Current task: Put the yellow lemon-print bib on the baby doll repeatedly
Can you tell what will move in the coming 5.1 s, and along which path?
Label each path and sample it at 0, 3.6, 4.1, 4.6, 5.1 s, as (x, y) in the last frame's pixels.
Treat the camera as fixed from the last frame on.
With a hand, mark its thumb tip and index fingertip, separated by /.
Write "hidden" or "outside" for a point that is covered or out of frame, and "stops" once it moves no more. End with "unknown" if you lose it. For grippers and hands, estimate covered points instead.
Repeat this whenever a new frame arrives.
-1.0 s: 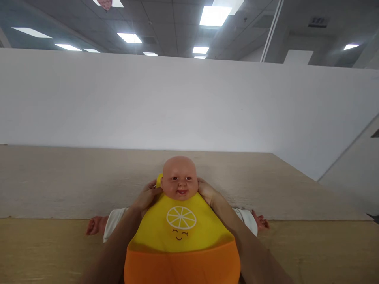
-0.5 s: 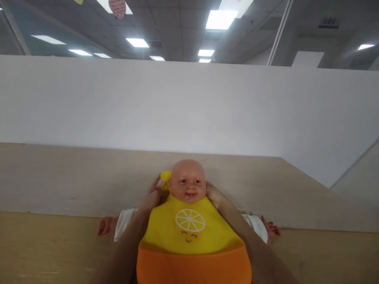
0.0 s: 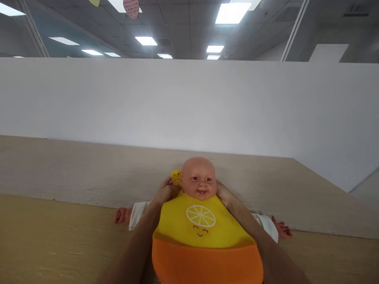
baby doll in white pajamas: (203, 246) (205, 256) (206, 254) (203, 251) (199, 249)
left hand: (181, 191)/(182, 177) (180, 184)/(171, 192) (178, 182)/(176, 185) (182, 180)/(185, 181) (183, 180)/(184, 178)

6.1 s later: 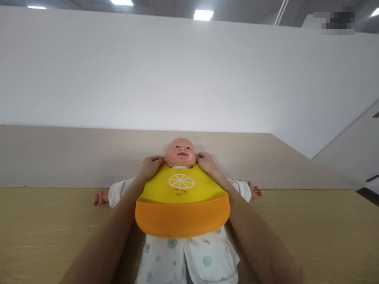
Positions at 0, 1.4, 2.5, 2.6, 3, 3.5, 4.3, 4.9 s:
yellow lemon-print bib with orange pocket: (181, 195) (182, 186) stops
left hand: (163, 161)/(167, 161) (150, 174)/(155, 172) (128, 202)/(136, 189) (125, 201)/(133, 191) (129, 235)/(138, 223) (143, 270)/(154, 242) (134, 268)/(144, 250) (101, 219)/(103, 210)
right hand: (196, 160)/(193, 164) (208, 170)/(202, 169) (231, 198)/(225, 188) (232, 196)/(226, 187) (241, 235)/(224, 215) unknown

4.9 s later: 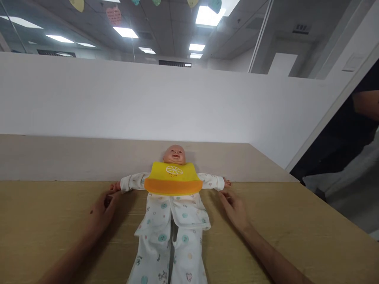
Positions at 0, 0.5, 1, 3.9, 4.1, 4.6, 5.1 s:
left hand: (119, 196)/(117, 194) (120, 187)/(120, 188) (124, 187)/(123, 190) (108, 265)/(113, 256) (133, 181)/(134, 180) (155, 156)/(159, 160) (156, 157)/(162, 158)
right hand: (221, 194)/(217, 194) (221, 185)/(225, 193) (224, 184)/(225, 190) (231, 274)/(221, 264) (209, 182)/(208, 179) (190, 159)/(189, 161) (188, 161)/(186, 160)

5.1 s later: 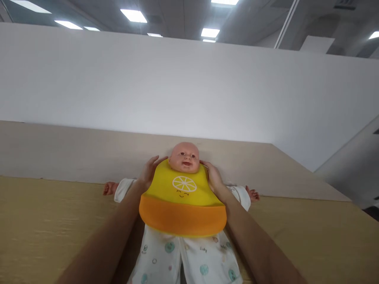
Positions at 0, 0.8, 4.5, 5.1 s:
yellow lemon-print bib with orange pocket: (184, 196) outside hidden hidden
baby doll in white pajamas: (184, 229) outside outside outside
right hand: (201, 163)/(198, 161) (232, 234)/(224, 221) (218, 236)/(221, 249) outside

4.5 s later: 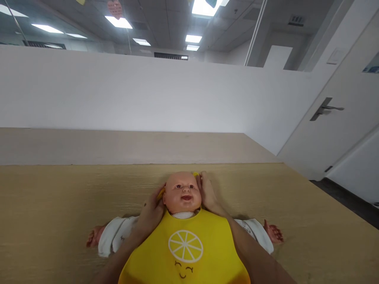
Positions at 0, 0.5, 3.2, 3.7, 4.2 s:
yellow lemon-print bib with orange pocket: (184, 267) (184, 266) (283, 204) stops
left hand: (167, 201)/(166, 186) (164, 193)/(156, 179) unknown
right hand: (197, 176)/(199, 183) (204, 176)/(202, 176) (343, 215)/(354, 215) (338, 226)/(335, 220) unknown

